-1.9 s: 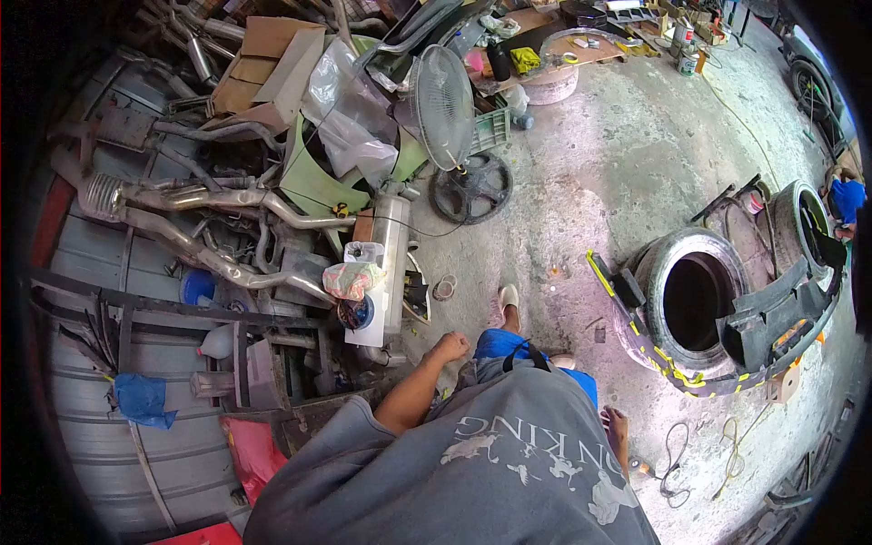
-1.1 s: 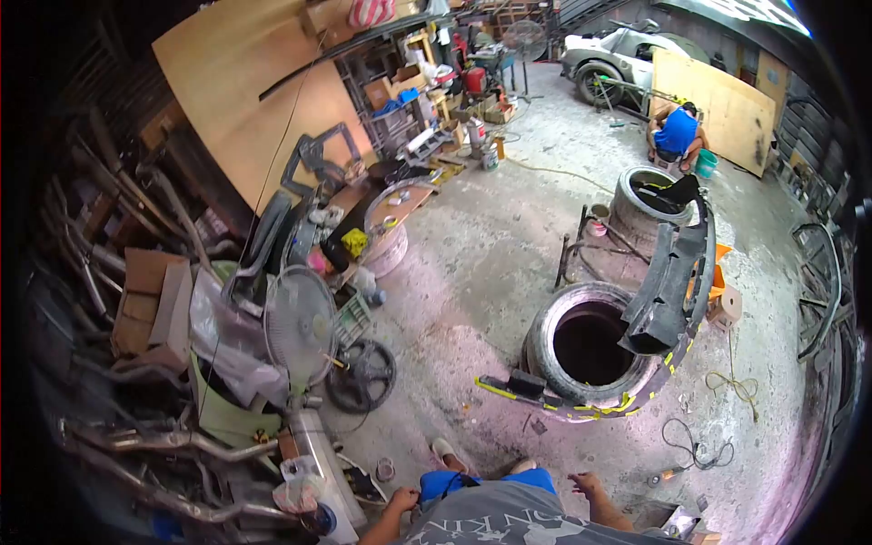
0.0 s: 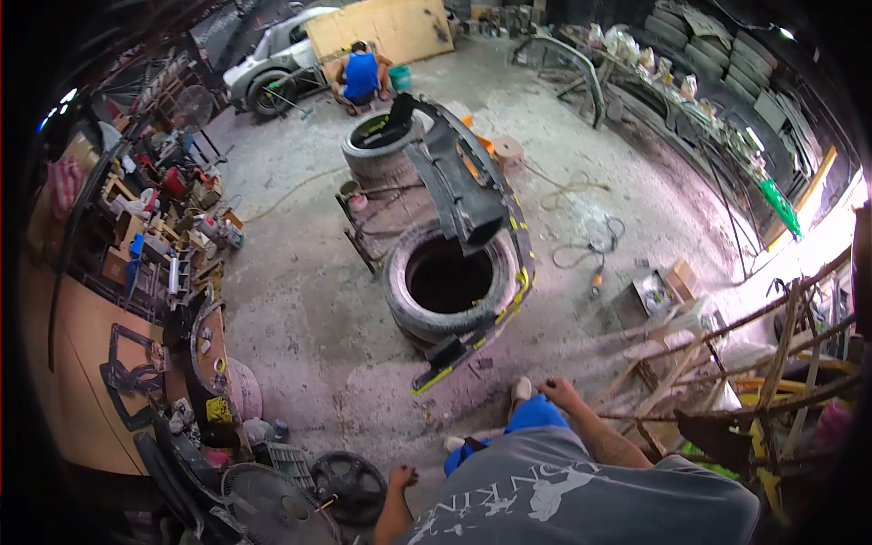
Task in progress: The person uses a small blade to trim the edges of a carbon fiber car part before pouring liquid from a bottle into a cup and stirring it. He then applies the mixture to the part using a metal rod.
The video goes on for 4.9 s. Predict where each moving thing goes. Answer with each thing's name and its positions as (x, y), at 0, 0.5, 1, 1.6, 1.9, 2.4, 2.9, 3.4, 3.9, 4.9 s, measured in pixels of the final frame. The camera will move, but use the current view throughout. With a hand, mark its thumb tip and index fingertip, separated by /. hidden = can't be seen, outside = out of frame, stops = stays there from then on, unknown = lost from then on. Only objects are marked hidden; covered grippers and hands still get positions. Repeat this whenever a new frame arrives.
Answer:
left hand: (413, 463)/(414, 466) (466, 365)/(459, 357) (467, 380)/(457, 383) (476, 375)/(464, 376) (495, 361)/(483, 362) stops
right hand: (536, 384)/(542, 388) (496, 326)/(499, 355) (475, 381)/(458, 390) (488, 379)/(472, 389) (504, 369)/(488, 376) (505, 364)/(492, 375) (505, 366)/(490, 376) (506, 364)/(490, 373) (504, 365)/(487, 373) (498, 363)/(483, 372)

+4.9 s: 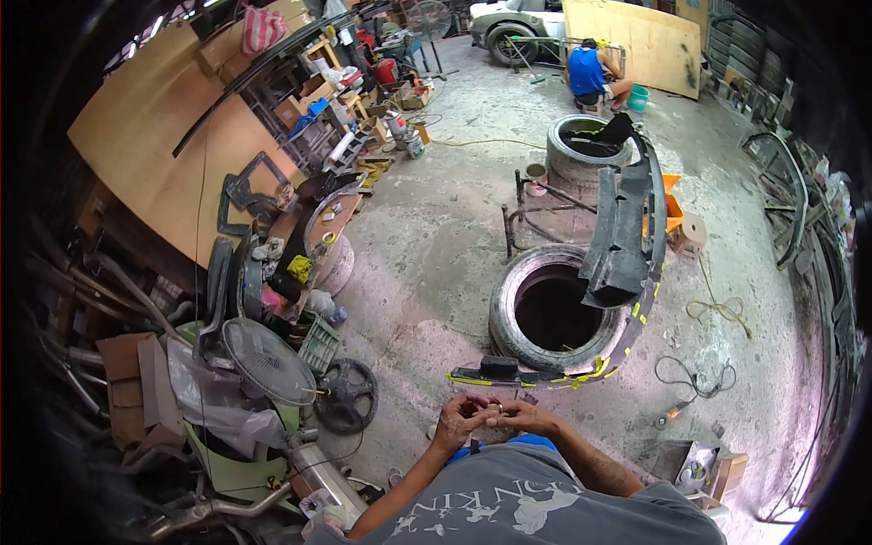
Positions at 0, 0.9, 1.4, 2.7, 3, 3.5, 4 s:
left hand: (492, 412)/(486, 404) (492, 406)/(487, 398) (491, 404)/(485, 394) (392, 484)/(388, 483) (379, 491)/(376, 492) (390, 450)/(389, 452) (449, 467)/(445, 470)
right hand: (492, 420)/(479, 414) (493, 417)/(478, 412) (490, 414)/(481, 411) (451, 399)/(433, 415) (513, 468)/(518, 475) (530, 484)/(538, 484) (584, 485)/(586, 488)

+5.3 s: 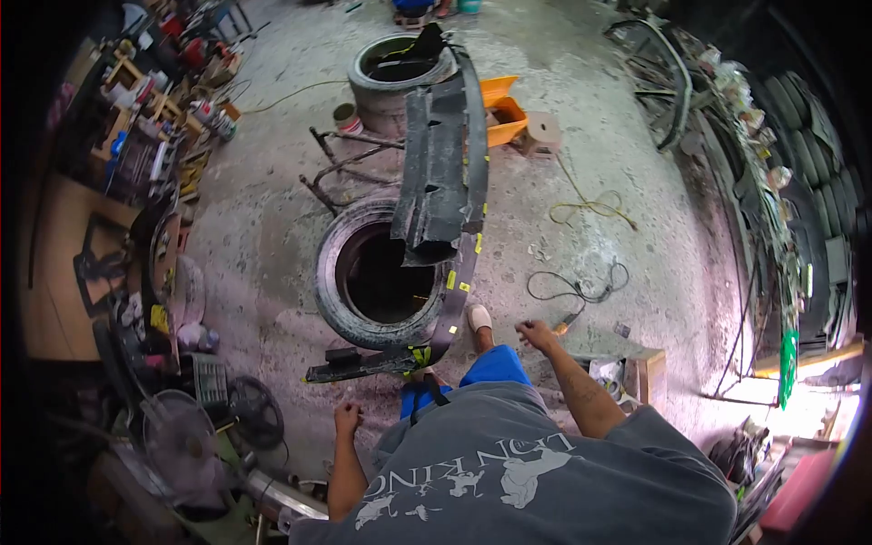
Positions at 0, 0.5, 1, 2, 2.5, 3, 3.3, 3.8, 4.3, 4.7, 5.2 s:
small blade: (519, 328) (485, 242) (477, 242) (480, 245) (479, 228) (474, 225) hidden hidden hidden hidden hidden
left hand: (359, 401)/(360, 405) (430, 431)/(429, 429) (443, 436)/(442, 436) (438, 428)/(440, 430) (444, 424)/(447, 425) (447, 427)/(450, 428) (448, 424)/(450, 426) (448, 440)/(453, 442) (429, 475)/(429, 476) (406, 515)/(408, 514) (408, 507)/(409, 505)
right hand: (516, 322)/(517, 326) (484, 233)/(483, 236) (475, 231)/(476, 236) (479, 234)/(474, 233) (471, 221)/(469, 228) (468, 220)/(471, 229) (480, 227)/(483, 237) (519, 307)/(526, 301) (476, 360)/(485, 350) (447, 394)/(454, 392) (354, 414)/(363, 410)

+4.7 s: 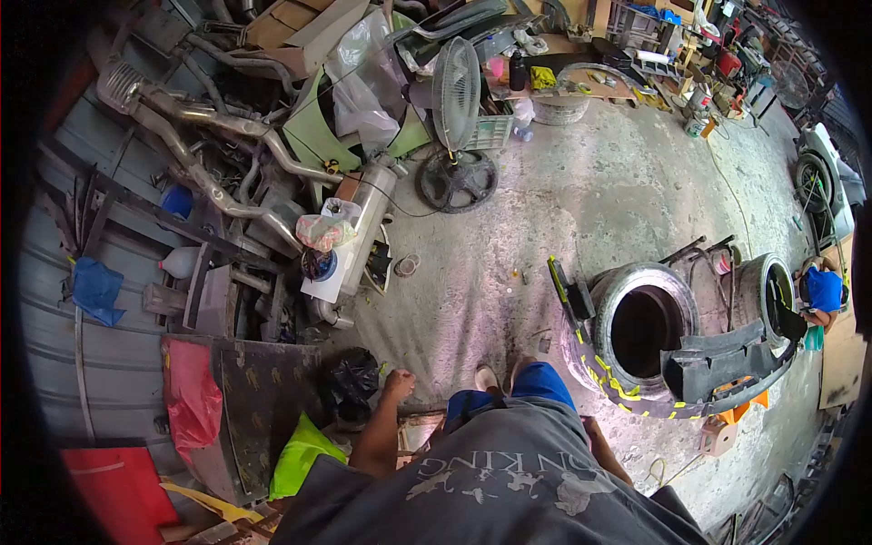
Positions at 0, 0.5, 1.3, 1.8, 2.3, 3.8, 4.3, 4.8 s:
left hand: (414, 372)/(414, 374) (420, 372)/(419, 371) (448, 229)/(444, 232) (432, 214)/(430, 217) (447, 216)/(445, 219) unknown
right hand: (573, 412)/(571, 417) (552, 325)/(552, 332) (562, 361)/(561, 368) (554, 230)/(551, 237) outside unknown

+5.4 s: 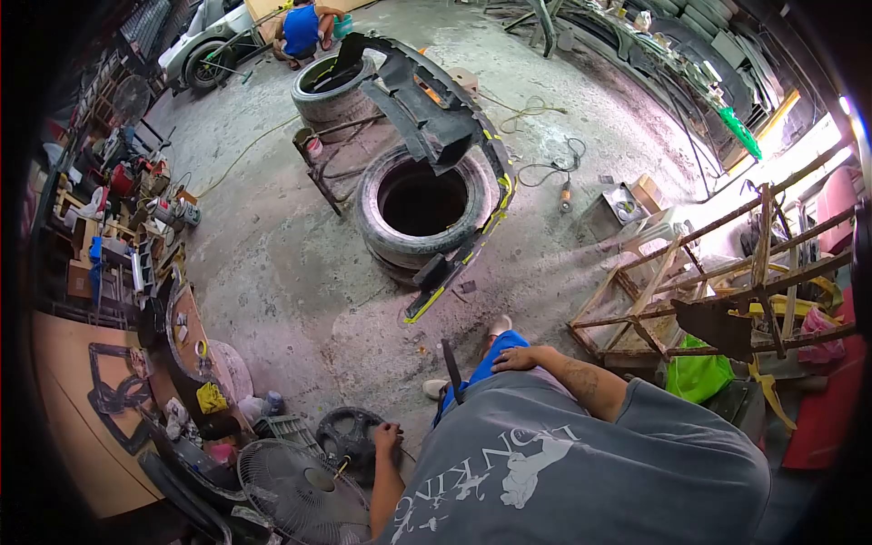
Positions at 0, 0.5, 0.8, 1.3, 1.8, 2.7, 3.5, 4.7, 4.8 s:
small blade: hidden hidden hidden hidden (570, 263) (514, 184) (515, 189) (512, 204) (511, 205)
left hand: (396, 420)/(397, 422) (429, 407)/(430, 410) (475, 398)/(469, 401) (484, 394)/(480, 397) (464, 331)/(463, 337) (527, 332)/(526, 339) (523, 320)/(520, 328) stops
right hand: (502, 368)/(491, 368) (541, 349)/(543, 346) (580, 332)/(581, 333) (579, 317)/(579, 320) (567, 260)/(568, 265) (513, 176)/(514, 185) (513, 183)/(513, 188) (517, 198)/(513, 200) (515, 201)/(513, 203)

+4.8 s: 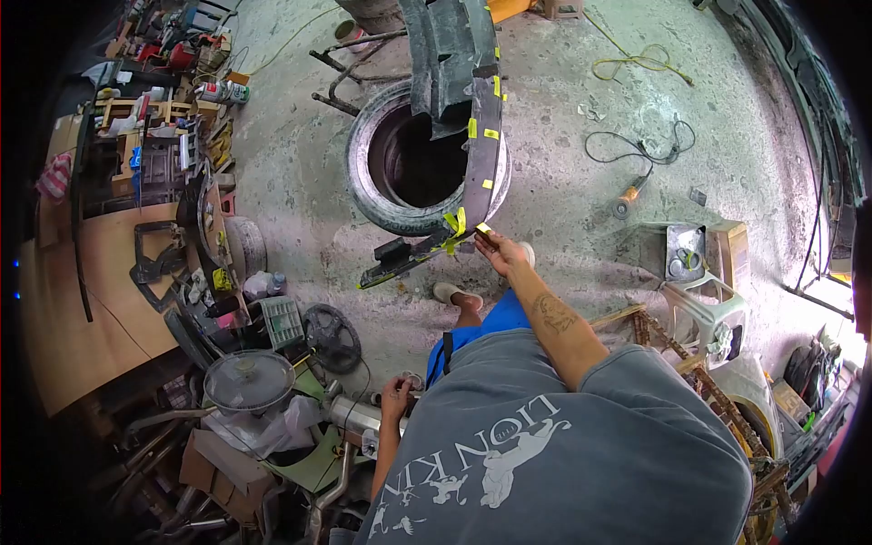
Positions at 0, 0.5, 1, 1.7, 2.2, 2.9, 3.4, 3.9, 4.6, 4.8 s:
left hand: (408, 376)/(409, 378) (411, 376)/(411, 379) (413, 388)/(412, 388) (397, 443)/(401, 444) (401, 447)/(403, 451) (324, 397)/(328, 398) (336, 390)/(340, 390) (421, 425)/(424, 423) (419, 463)/(424, 461) (428, 458)/(432, 454)
right hand: (490, 228)/(487, 228) (504, 228)/(496, 229) (586, 265)/(588, 270) (392, 335)/(406, 329) (395, 335)/(406, 329) (411, 303)/(419, 304) (369, 309)/(381, 306) (293, 293)/(303, 286) (388, 362)/(393, 358) (368, 392)/(373, 386)

